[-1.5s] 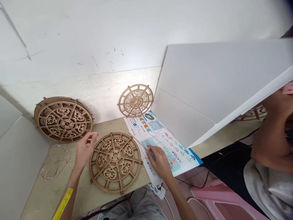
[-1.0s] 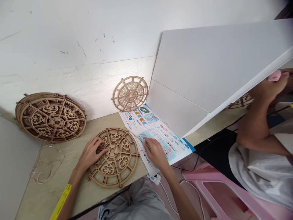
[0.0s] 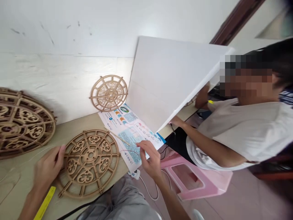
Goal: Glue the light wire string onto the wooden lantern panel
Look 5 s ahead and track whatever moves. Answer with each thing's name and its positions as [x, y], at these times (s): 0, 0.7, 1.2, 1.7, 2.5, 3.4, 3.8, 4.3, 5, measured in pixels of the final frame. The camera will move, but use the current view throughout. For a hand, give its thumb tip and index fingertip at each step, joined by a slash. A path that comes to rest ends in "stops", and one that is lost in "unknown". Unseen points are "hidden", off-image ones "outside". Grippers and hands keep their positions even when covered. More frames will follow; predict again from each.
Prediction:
pink hot glue gun: hidden [176, 120] [178, 118] [168, 151] [131, 159] [123, 175] [123, 175] [124, 176] [124, 178]
left hand: [65, 149]/[61, 157] [72, 152]/[71, 150] [74, 153]/[73, 149] [79, 151]/[78, 148] [91, 172]/[92, 162] [99, 181]/[93, 165] stops
right hand: [142, 149]/[136, 145] [174, 121]/[176, 120] [176, 119]/[177, 125] [166, 165]/[161, 155] [129, 174]/[127, 175] [126, 181]/[126, 182] [126, 181]/[126, 180] [125, 182]/[129, 184] [126, 184]/[125, 182]

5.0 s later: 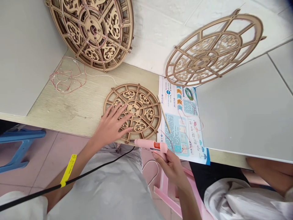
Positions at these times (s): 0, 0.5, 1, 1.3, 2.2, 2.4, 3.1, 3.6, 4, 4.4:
pink hot glue gun: [152, 146] [152, 154] [166, 184] [171, 158] [185, 150] [185, 151] [155, 146] stops
left hand: [131, 129]/[133, 114] [130, 129]/[132, 114] [131, 128]/[132, 113] [131, 127]/[133, 113] [132, 126]/[137, 111] [132, 126]/[138, 110] [131, 127]/[133, 113] stops
right hand: [153, 153]/[150, 149] [150, 157]/[149, 156] [173, 168]/[169, 161] [164, 163]/[160, 163] [193, 161]/[167, 164] [195, 163]/[171, 168] [158, 150]/[158, 162] [153, 149]/[157, 159] stops

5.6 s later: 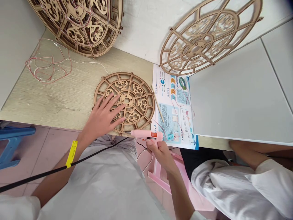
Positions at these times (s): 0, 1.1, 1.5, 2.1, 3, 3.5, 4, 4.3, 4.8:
pink hot glue gun: [147, 135] [150, 135] [157, 133] [148, 132] [149, 133] [145, 137] [144, 138] [142, 139] [143, 140]
right hand: [146, 139]/[153, 150] [148, 140]/[160, 149] [155, 138]/[164, 150] [149, 136]/[146, 144] [150, 138]/[145, 145] [146, 141]/[142, 147] [143, 141]/[140, 144] [140, 143]/[139, 143] [139, 143]/[142, 147]

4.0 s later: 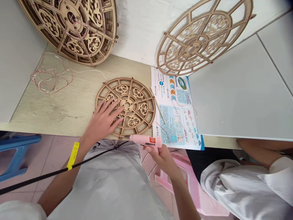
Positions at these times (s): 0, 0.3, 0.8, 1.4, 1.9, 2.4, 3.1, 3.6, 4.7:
pink hot glue gun: [146, 141] [145, 142] [145, 143] [146, 141] [145, 144] [141, 142] [142, 142] [149, 140] [161, 134]
right hand: [145, 144]/[143, 148] [143, 146]/[141, 146] [141, 147]/[145, 150] [142, 145]/[141, 145] [142, 148]/[149, 153] [140, 148]/[146, 151] [140, 147]/[147, 151] [145, 144]/[142, 143] [161, 139]/[160, 149]

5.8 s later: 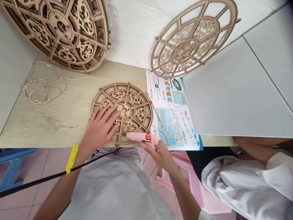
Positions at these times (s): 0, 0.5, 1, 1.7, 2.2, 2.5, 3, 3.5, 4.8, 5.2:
pink hot glue gun: [143, 138] [143, 138] [143, 138] [144, 137] [144, 137] [144, 136] [159, 135] [152, 142] [149, 134] [149, 134]
right hand: [140, 143]/[140, 146] [140, 142]/[142, 146] [141, 142]/[153, 150] [141, 142]/[139, 142] [142, 142]/[141, 144] [142, 141]/[147, 147] [156, 139]/[155, 141] [150, 144]/[151, 147] [147, 137]/[148, 143] [146, 135]/[148, 142]

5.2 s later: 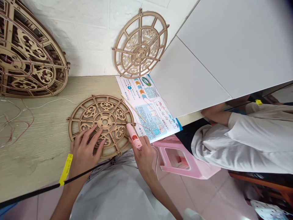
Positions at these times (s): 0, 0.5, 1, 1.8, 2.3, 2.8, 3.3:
pink hot glue gun: [134, 136] [135, 136] [135, 137] [136, 137] [151, 139] [175, 122] [164, 113]
right hand: [132, 139]/[136, 144] [131, 139]/[136, 144] [132, 139]/[136, 145] [133, 140]/[138, 146] [145, 150]/[145, 147] [174, 133]/[169, 125] [167, 121]/[168, 112]

